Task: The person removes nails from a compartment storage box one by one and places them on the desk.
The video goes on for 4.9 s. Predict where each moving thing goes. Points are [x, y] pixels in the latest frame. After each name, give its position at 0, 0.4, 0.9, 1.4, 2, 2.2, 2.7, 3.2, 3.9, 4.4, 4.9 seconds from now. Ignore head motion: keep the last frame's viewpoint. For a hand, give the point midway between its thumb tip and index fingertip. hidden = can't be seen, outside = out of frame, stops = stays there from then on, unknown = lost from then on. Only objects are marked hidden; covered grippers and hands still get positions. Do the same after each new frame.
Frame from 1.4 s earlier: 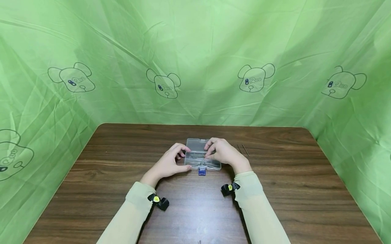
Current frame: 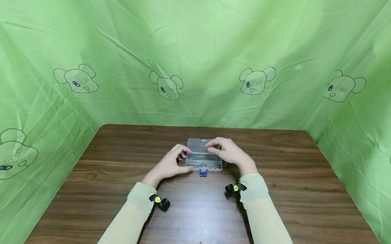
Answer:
thin steel nail: [206, 148] [207, 143] [222, 143] [250, 141] [253, 152] [253, 153] [253, 152] [252, 153] stops
right hand: [206, 149] [207, 147] [223, 147] [251, 146] [255, 153] [255, 155] [254, 153] [253, 155] [253, 152] [234, 149] [206, 148]

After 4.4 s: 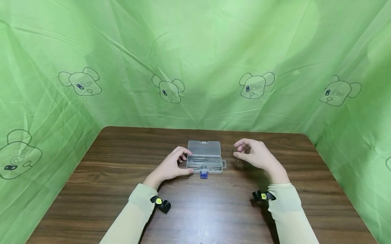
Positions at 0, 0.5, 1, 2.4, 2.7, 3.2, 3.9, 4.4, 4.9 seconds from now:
thin steel nail: hidden hidden hidden hidden hidden hidden [202, 154] [202, 152] [207, 147]
right hand: [234, 151] [206, 150] [199, 160] [202, 162] [202, 162] [202, 162] [202, 157] [203, 153] [207, 150]

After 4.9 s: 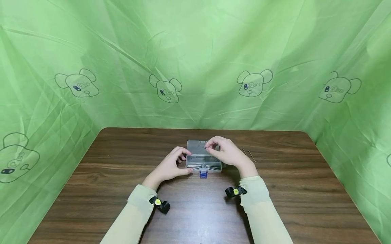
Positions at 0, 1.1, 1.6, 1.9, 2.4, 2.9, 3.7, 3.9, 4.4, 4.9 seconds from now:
thin steel nail: [205, 147] [260, 140] [259, 149] [258, 153] [257, 154] [256, 155] [256, 155] [256, 155] hidden hidden
right hand: [206, 150] [261, 144] [260, 152] [260, 155] [260, 157] [259, 157] [258, 157] [258, 157] [252, 153] [234, 150]

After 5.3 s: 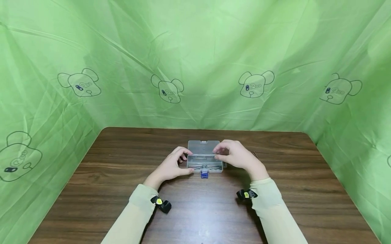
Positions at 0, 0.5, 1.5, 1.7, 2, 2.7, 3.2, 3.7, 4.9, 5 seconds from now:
thin steel nail: hidden hidden hidden hidden hidden hidden hidden [203, 154] [221, 145] [227, 144]
right hand: [213, 156] [203, 160] [204, 161] [204, 161] [204, 161] [204, 161] [205, 161] [204, 155] [223, 148] [228, 148]

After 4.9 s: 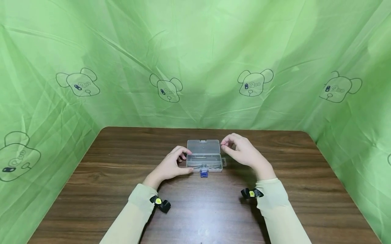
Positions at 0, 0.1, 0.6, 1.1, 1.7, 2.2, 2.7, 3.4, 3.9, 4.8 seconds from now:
thin steel nail: [220, 144] [226, 143] [250, 138] [261, 146] [262, 154] stops
right hand: [223, 148] [227, 147] [253, 144] [264, 151] [264, 157] [264, 158] [264, 158] [261, 153] [245, 151] [206, 151]

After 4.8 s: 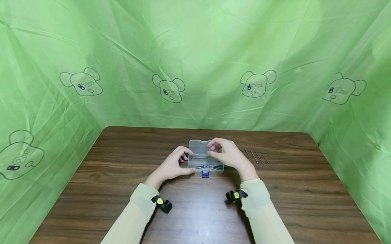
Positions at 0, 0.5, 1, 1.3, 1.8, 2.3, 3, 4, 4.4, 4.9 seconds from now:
thin steel nail: hidden hidden hidden hidden hidden hidden [204, 154] [211, 149] [227, 145] [256, 140]
right hand: [208, 151] [200, 158] [201, 160] [201, 161] [201, 161] [202, 162] [204, 157] [212, 151] [229, 149] [258, 143]

